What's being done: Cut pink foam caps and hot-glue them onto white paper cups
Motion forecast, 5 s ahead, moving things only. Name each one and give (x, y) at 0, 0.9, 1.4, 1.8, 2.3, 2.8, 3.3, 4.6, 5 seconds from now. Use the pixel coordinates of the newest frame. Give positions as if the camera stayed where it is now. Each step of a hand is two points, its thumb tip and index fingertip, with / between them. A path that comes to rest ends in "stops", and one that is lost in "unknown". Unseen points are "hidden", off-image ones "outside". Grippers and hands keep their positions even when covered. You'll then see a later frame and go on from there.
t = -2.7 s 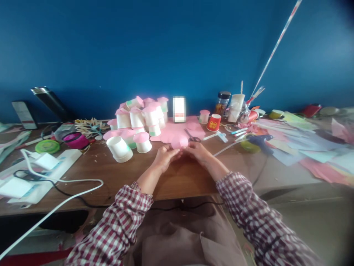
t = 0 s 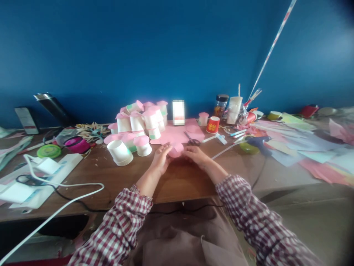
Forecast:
dark-handled scissors: (192, 140) (192, 140) (192, 140) (192, 140) (191, 140) (190, 136) (183, 150) (179, 152) (179, 152)
stack of pink foam discs: (176, 150) (175, 151) (176, 148) (176, 150) (173, 151) (171, 151) (168, 146) stops
left hand: (173, 145)/(171, 142) (173, 145)/(172, 141) (175, 146)/(172, 141) (175, 146)/(170, 141) (172, 146)/(170, 143) (169, 144)/(166, 142) (163, 143)/(160, 142) (164, 141)/(162, 139) (164, 141)/(163, 139)
right hand: (181, 152)/(184, 156) (180, 152)/(182, 156) (181, 151)/(184, 154) (180, 152)/(183, 156) (191, 142)/(193, 143) (194, 142)/(192, 137) (179, 153)/(179, 147) (176, 154)/(174, 152) (176, 154)/(174, 153)

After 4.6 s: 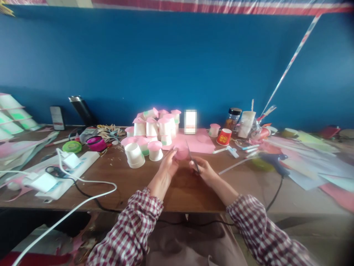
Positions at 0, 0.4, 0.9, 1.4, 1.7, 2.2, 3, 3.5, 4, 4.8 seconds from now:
dark-handled scissors: (193, 160) (192, 161) (192, 160) (192, 160) (192, 160) (192, 160) (205, 151) (218, 147) (224, 148) (222, 146)
stack of pink foam discs: (182, 152) (182, 153) (181, 153) (181, 153) (181, 152) (181, 153) (181, 152) (190, 150) (211, 148) (212, 146)
left hand: (177, 148)/(176, 146) (177, 148)/(176, 146) (177, 148)/(176, 146) (177, 148)/(175, 146) (176, 148)/(174, 146) (177, 148)/(174, 146) (177, 149)/(175, 144) (188, 146)/(185, 142) (202, 137)/(201, 136) (208, 139)/(205, 134)
right hand: (190, 163)/(187, 160) (189, 163)/(187, 161) (189, 162)/(187, 162) (189, 162)/(188, 162) (189, 163)/(187, 163) (189, 163)/(188, 163) (201, 158)/(206, 160) (215, 151)/(219, 150) (221, 147)/(224, 145) (218, 146)/(220, 146)

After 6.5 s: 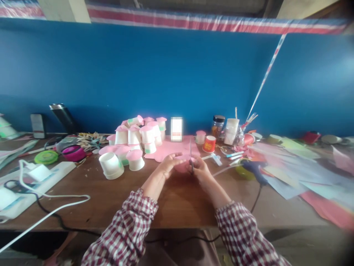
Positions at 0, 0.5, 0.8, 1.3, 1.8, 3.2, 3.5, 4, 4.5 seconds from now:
dark-handled scissors: (191, 159) (190, 164) (186, 167) (187, 171) stops
stack of pink foam discs: (183, 164) (173, 163) (172, 162) (172, 164) stops
left hand: (186, 160)/(183, 153) (177, 157)/(175, 150) (176, 158)/(173, 152) (177, 159)/(174, 152) (176, 159)/(174, 153) (177, 161)/(177, 156) stops
right hand: (186, 166)/(189, 157) (186, 167)/(185, 164) (184, 172)/(181, 170) (184, 173)/(181, 171) (183, 172)/(181, 171) (183, 173)/(181, 172) stops

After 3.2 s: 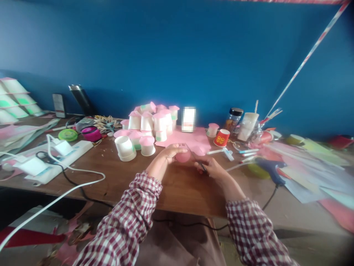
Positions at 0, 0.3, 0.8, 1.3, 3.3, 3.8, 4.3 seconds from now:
dark-handled scissors: (199, 161) (198, 161) (199, 161) (199, 161) (219, 149) (217, 149) (213, 151)
stack of pink foam discs: (183, 154) (183, 154) (183, 155) (183, 155) (206, 152) (205, 153) (203, 153)
left hand: (190, 151)/(189, 146) (189, 151)/(189, 147) (189, 151)/(189, 147) (189, 151)/(189, 147) (203, 139)/(201, 137) (203, 138)/(199, 132) unknown
right hand: (195, 163)/(192, 162) (195, 163)/(192, 163) (195, 163)/(192, 163) (195, 164)/(192, 164) (218, 144)/(214, 144) (216, 144)/(212, 145) (210, 147)/(207, 146)

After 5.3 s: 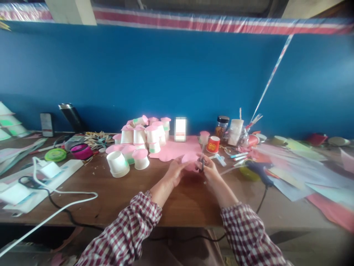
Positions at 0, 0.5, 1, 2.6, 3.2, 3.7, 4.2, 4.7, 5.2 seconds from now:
dark-handled scissors: (202, 161) (200, 162) (200, 162) (189, 167) stops
stack of pink foam discs: (190, 161) (189, 167) (190, 166) (181, 161) stops
left hand: (192, 161)/(189, 155) (193, 164)/(190, 157) (195, 167)/(191, 158) (179, 155)/(179, 155) (180, 155)/(179, 156) (180, 154)/(179, 154) (180, 154)/(179, 155) (180, 154)/(178, 153) (179, 155)/(176, 151)
right hand: (196, 162)/(197, 154) (194, 164)/(195, 155) (193, 165)/(195, 155) (186, 168)/(183, 169) stops

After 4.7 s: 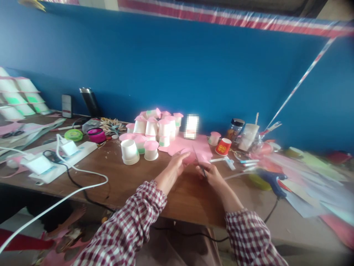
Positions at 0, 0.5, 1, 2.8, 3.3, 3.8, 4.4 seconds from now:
dark-handled scissors: (200, 166) (200, 166) (200, 166) (227, 159) (205, 159) (205, 156) (213, 148)
stack of pink foam discs: (190, 158) (189, 157) (188, 157) (202, 152) stops
pink foam disc: hidden hidden hidden (174, 150) (176, 152) (178, 150) (187, 157)
left hand: (191, 151)/(189, 150) (190, 152)/(186, 147) (190, 152)/(185, 147) (191, 148)/(192, 145) (181, 152)/(178, 150) (181, 149)/(178, 151) (183, 157)/(184, 155)
right hand: (196, 166)/(193, 166) (196, 167)/(193, 166) (195, 167)/(193, 167) (229, 153)/(222, 154) (202, 165)/(207, 161) (205, 163)/(206, 158) (214, 151)/(214, 148)

